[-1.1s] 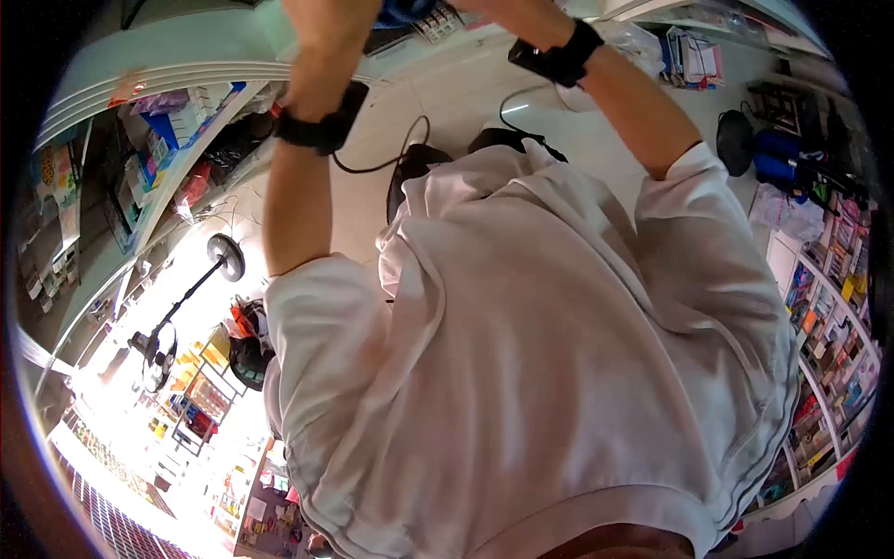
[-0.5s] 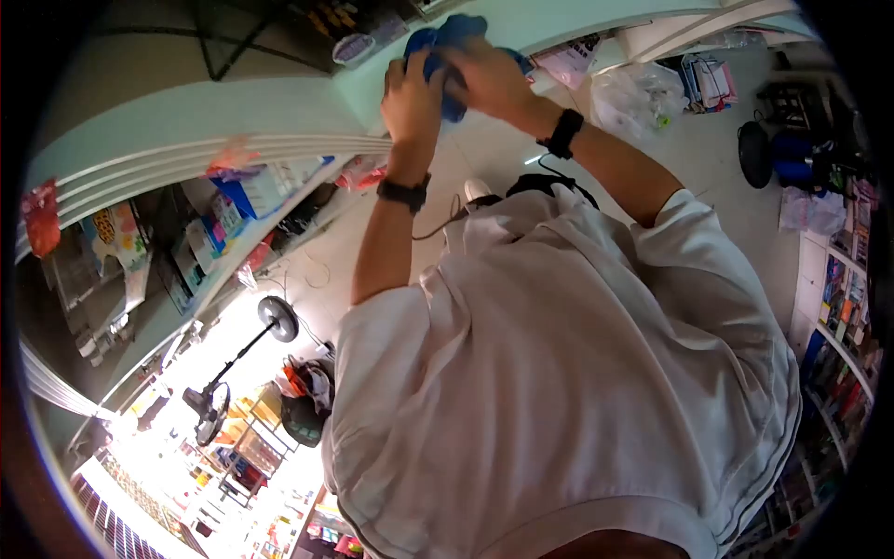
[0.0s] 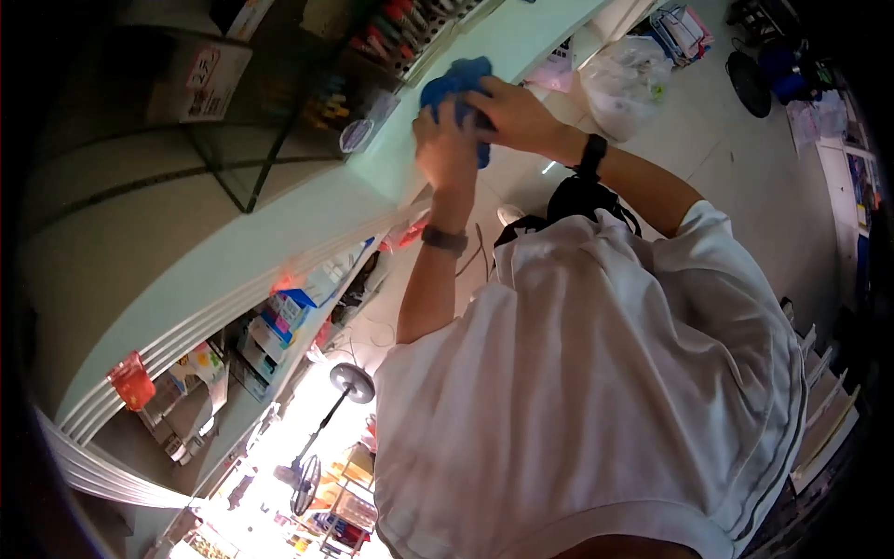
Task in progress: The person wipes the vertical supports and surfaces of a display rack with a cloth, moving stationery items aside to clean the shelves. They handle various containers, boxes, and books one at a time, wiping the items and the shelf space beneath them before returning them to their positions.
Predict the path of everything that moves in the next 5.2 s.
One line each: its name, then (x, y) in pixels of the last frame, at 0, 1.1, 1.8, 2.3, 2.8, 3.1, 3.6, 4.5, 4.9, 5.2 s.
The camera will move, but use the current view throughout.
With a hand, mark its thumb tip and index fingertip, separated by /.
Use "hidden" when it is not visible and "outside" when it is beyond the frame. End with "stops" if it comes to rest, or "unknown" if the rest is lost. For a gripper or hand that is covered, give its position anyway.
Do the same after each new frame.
blue cleaning cloth: (462, 98) outside (575, 11) (438, 177) (402, 201) (364, 238) (384, 262) (308, 363) (311, 348) (302, 365)
left hand: (471, 117)/(451, 95) outside (580, 32)/(562, 8) (450, 201)/(428, 184) (412, 225)/(394, 210) (377, 255)/(354, 255) (390, 274)/(367, 266) (312, 372)/(298, 364) (317, 359)/(299, 350) (308, 374)/(291, 363)
right hand: (476, 131)/(466, 102) outside (590, 37)/(581, 13) (459, 197)/(445, 170) (423, 218)/(404, 201) (392, 249)/(369, 236) (396, 271)/(380, 257) (322, 367)/(305, 359) (327, 353)/(307, 343) (313, 369)/(296, 359)

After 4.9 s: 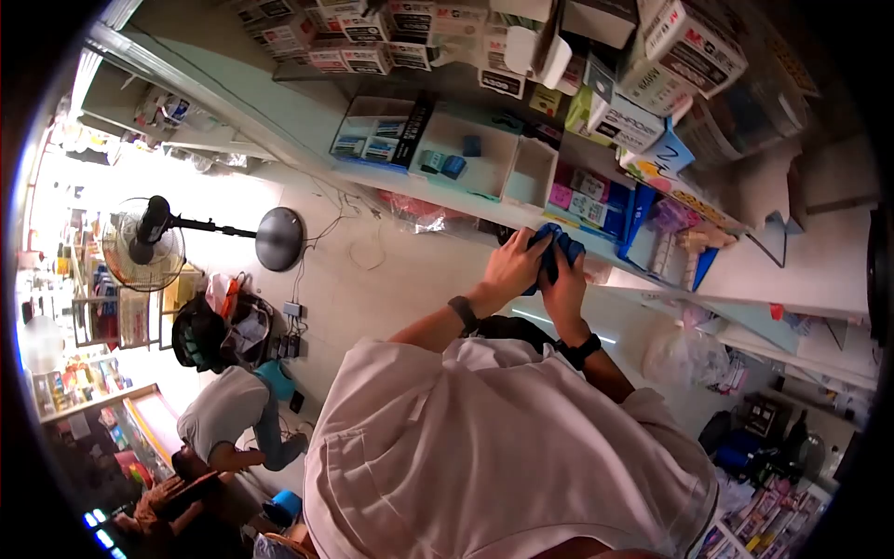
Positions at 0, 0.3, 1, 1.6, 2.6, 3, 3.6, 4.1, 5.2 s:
blue cleaning cloth: (553, 250) (506, 235) (342, 211) (222, 168) (232, 141) (235, 151) (243, 149) (233, 140) (254, 211)
left hand: (537, 260)/(550, 234) (490, 245)/(501, 216) (331, 213)/(337, 193) (217, 181)/(209, 163) (229, 159)/(223, 135) (232, 172)/(228, 146) (245, 170)/(237, 145) (232, 158)/(227, 137) (248, 222)/(250, 201)
right hand: (543, 268)/(554, 241) (498, 251)/(509, 222) (340, 225)/(347, 198) (230, 185)/(222, 161) (237, 157)/(233, 136) (239, 168)/(235, 149) (240, 168)/(238, 152) (235, 158)/(235, 144) (257, 222)/(257, 207)

